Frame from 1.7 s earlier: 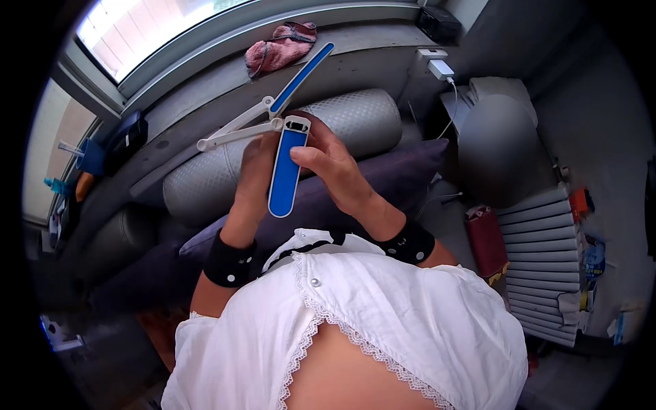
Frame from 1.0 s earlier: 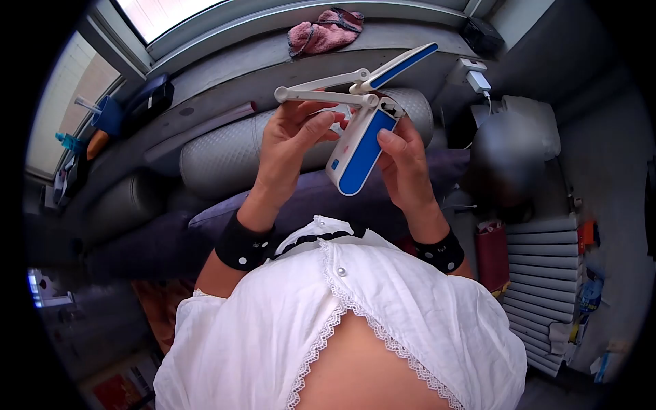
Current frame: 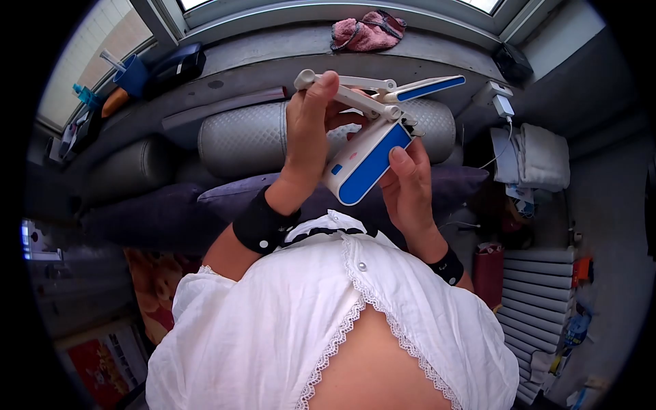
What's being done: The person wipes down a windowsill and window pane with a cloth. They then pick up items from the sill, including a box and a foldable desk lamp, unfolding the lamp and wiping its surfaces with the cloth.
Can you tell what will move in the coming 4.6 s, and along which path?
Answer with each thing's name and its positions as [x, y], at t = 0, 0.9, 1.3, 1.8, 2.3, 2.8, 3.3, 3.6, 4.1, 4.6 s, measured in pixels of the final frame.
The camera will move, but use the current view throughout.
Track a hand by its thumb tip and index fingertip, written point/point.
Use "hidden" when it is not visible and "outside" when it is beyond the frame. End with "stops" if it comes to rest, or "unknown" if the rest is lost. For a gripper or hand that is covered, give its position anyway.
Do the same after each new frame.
white and blue foldable desk lamp: [376, 110] [397, 132] [381, 149] [338, 143] [309, 120] [257, 112] [237, 32] [249, 90] [262, 92] [258, 83]
pink cloth with dark trim: [367, 33] [367, 33] [367, 33] [367, 33] [367, 33] [367, 33] [274, 116] [278, 147] [292, 135] [284, 115]
left hand: [331, 74]/[349, 83] [325, 89]/[368, 82] [371, 115]/[372, 136] [294, 67]/[327, 58] [272, 70]/[330, 61] [198, 77]/[273, 52] [208, 52]/[269, 38] [192, 54]/[274, 32] [187, 55]/[284, 32] [186, 45]/[305, 19]
right hand: [397, 147]/[385, 117] [437, 157]/[406, 109] [423, 158]/[380, 129] [390, 147]/[351, 140] [359, 153]/[325, 159] [372, 49]/[381, 33] [276, 70]/[258, 37] [292, 150]/[276, 128] [308, 153]/[294, 130] [293, 148]/[288, 122]

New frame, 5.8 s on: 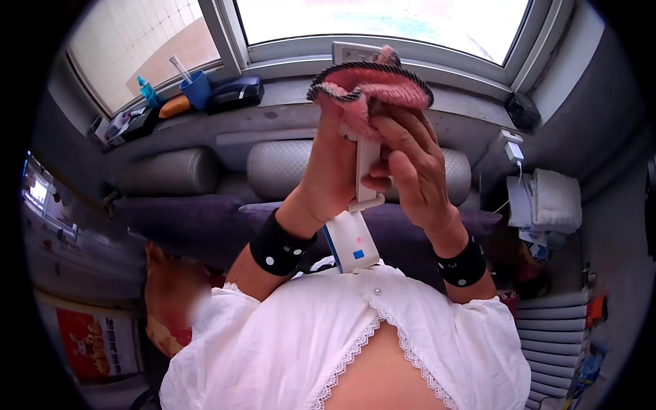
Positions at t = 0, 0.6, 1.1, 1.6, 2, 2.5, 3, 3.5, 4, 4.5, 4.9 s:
white and blue foldable desk lamp: [367, 164] [374, 145] [339, 124] [352, 127] [364, 139] [380, 131] [419, 156] [390, 171] [405, 222] [428, 184] [427, 175]
pink cloth with dark trim: [369, 90] [398, 75] [398, 129] [393, 145] [394, 114] [401, 110] [357, 116] [360, 118] [373, 166] [400, 151] [351, 110]
left hand: [318, 85]/[396, 89] [338, 86]/[404, 134] [297, 62]/[375, 74] [316, 69]/[374, 88] [325, 90]/[384, 93] [377, 91]/[398, 112] [344, 94]/[332, 73] [374, 45]/[372, 25] [407, 90]/[406, 55] [400, 188]/[411, 174] [374, 109]/[365, 59]
right hand: [388, 157]/[378, 122] [399, 97]/[409, 64] [405, 131]/[404, 120] [384, 158]/[385, 139] [382, 124]/[389, 107] [369, 146]/[386, 124] [434, 123]/[414, 120] [398, 141]/[371, 148] [399, 161]/[375, 158] [438, 137]/[405, 142] [440, 133]/[397, 145]

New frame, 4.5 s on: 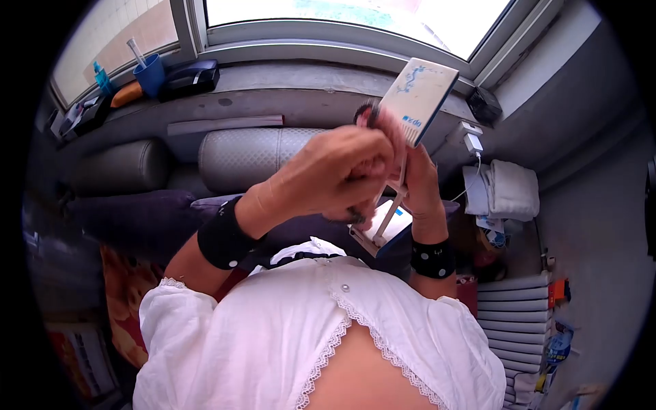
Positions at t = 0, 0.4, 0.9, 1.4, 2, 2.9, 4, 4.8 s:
white and blue foldable desk lamp: [399, 176] [398, 167] [379, 172] [385, 177] [387, 169] [364, 148] [393, 116] [362, 106]
pink cloth with dark trim: [377, 143] [345, 98] [355, 138] [312, 82] [405, 86] [335, 130] [349, 141] [321, 125]
left hand: [373, 181]/[386, 167] [360, 97]/[360, 41] [426, 72]/[420, 66] [302, 18]/[319, 15] [391, 115]/[412, 91] [335, 81]/[345, 72] [348, 155]/[360, 136] [331, 124]/[320, 110]
right hand: [412, 129]/[375, 132] [414, 125]/[366, 135] [374, 150]/[346, 172] [383, 151]/[357, 180] [394, 153]/[360, 170] [359, 93]/[367, 70] [434, 60]/[424, 54] [375, 123]/[377, 108]

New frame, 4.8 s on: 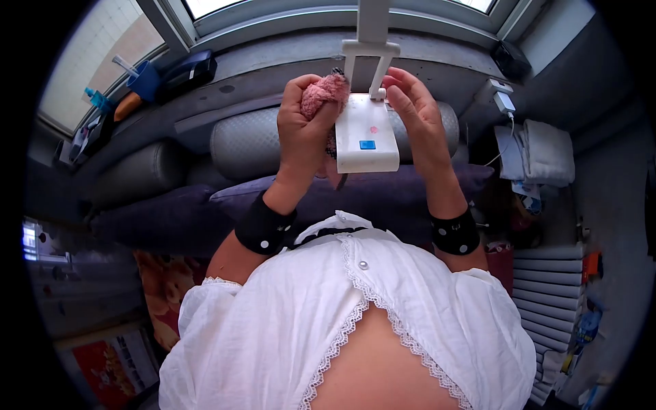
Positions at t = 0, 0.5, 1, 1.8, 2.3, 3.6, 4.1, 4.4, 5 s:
white and blue foldable desk lamp: [370, 72] [438, 123] [451, 147] [470, 157] [458, 147] [420, 131] [441, 104] [430, 108] [462, 123]
pink cloth with dark trim: [325, 100] [345, 120] [354, 127] [304, 152] [348, 139] [394, 108] [408, 201] [406, 139] [403, 129]
left hand: [336, 97]/[322, 83] [347, 127]/[343, 101] [361, 124]/[358, 106] [303, 140]/[306, 120] [342, 100]/[340, 96] [395, 118]/[386, 96] [400, 210]/[402, 193] [407, 149]/[399, 124] [399, 135]/[388, 111]
right hand: [387, 91]/[391, 72] [385, 111]/[364, 117] [378, 132]/[364, 127] [409, 120]/[395, 101] [412, 126]/[379, 117] [419, 132]/[384, 105] [441, 80]/[418, 91] [440, 116]/[392, 105] [416, 93]/[381, 97]

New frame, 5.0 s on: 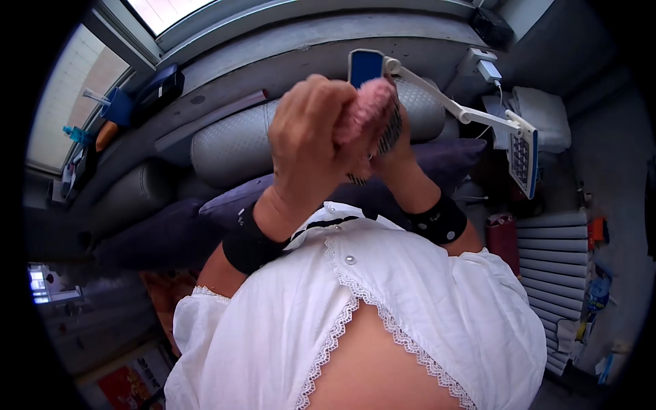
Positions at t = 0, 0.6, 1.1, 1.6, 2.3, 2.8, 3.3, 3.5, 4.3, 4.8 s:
white and blue foldable desk lamp: [441, 99] [443, 97] [438, 107] [401, 98] [330, 88] [338, 85] [337, 83] [335, 87] [353, 77] [354, 80]
pink cloth with dark trim: [369, 118] [362, 124] [310, 111] [342, 120] [324, 119] [341, 111] [339, 110] [341, 115] [324, 147] [313, 145]
left hand: [366, 124]/[348, 100] [356, 133]/[340, 113] [303, 107]/[294, 94] [335, 135]/[331, 113] [322, 128]/[320, 118] [346, 124]/[340, 104] [339, 113]/[335, 98] [338, 126]/[335, 104] [343, 109]/[340, 97] [312, 123]/[314, 102]
right hand: [384, 74]/[346, 84] [376, 75]/[345, 86] [354, 110]/[347, 90] [351, 94]/[347, 94] [351, 102]/[352, 116] [348, 100]/[350, 112] [349, 101]/[349, 114] [349, 99]/[349, 114] stops

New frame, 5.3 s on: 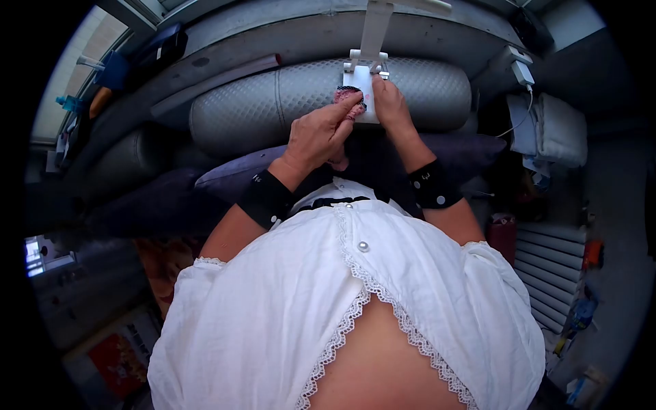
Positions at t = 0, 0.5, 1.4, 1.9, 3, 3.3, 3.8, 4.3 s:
white and blue foldable desk lamp: [367, 59] [357, 61] [281, 75] [294, 60] [333, 25] [330, 23] [356, 30] [346, 22]
pink cloth with dark trim: [348, 102] [332, 136] [329, 159] [363, 146] [296, 96] [300, 111] [330, 115] [335, 126]
left hand: [351, 121]/[359, 96] [334, 102]/[340, 84] [259, 86]/[312, 77] [247, 82]/[300, 77] [245, 80]/[302, 64] [240, 75]/[301, 60] [220, 66]/[287, 39] [231, 71]/[294, 45]
right hand: [377, 74]/[373, 89] [375, 76]/[373, 91] [330, 80]/[321, 95] [387, 117]/[377, 125] [298, 146]/[279, 112] [302, 167]/[284, 132] [328, 118]/[330, 80] [330, 82]/[336, 73]

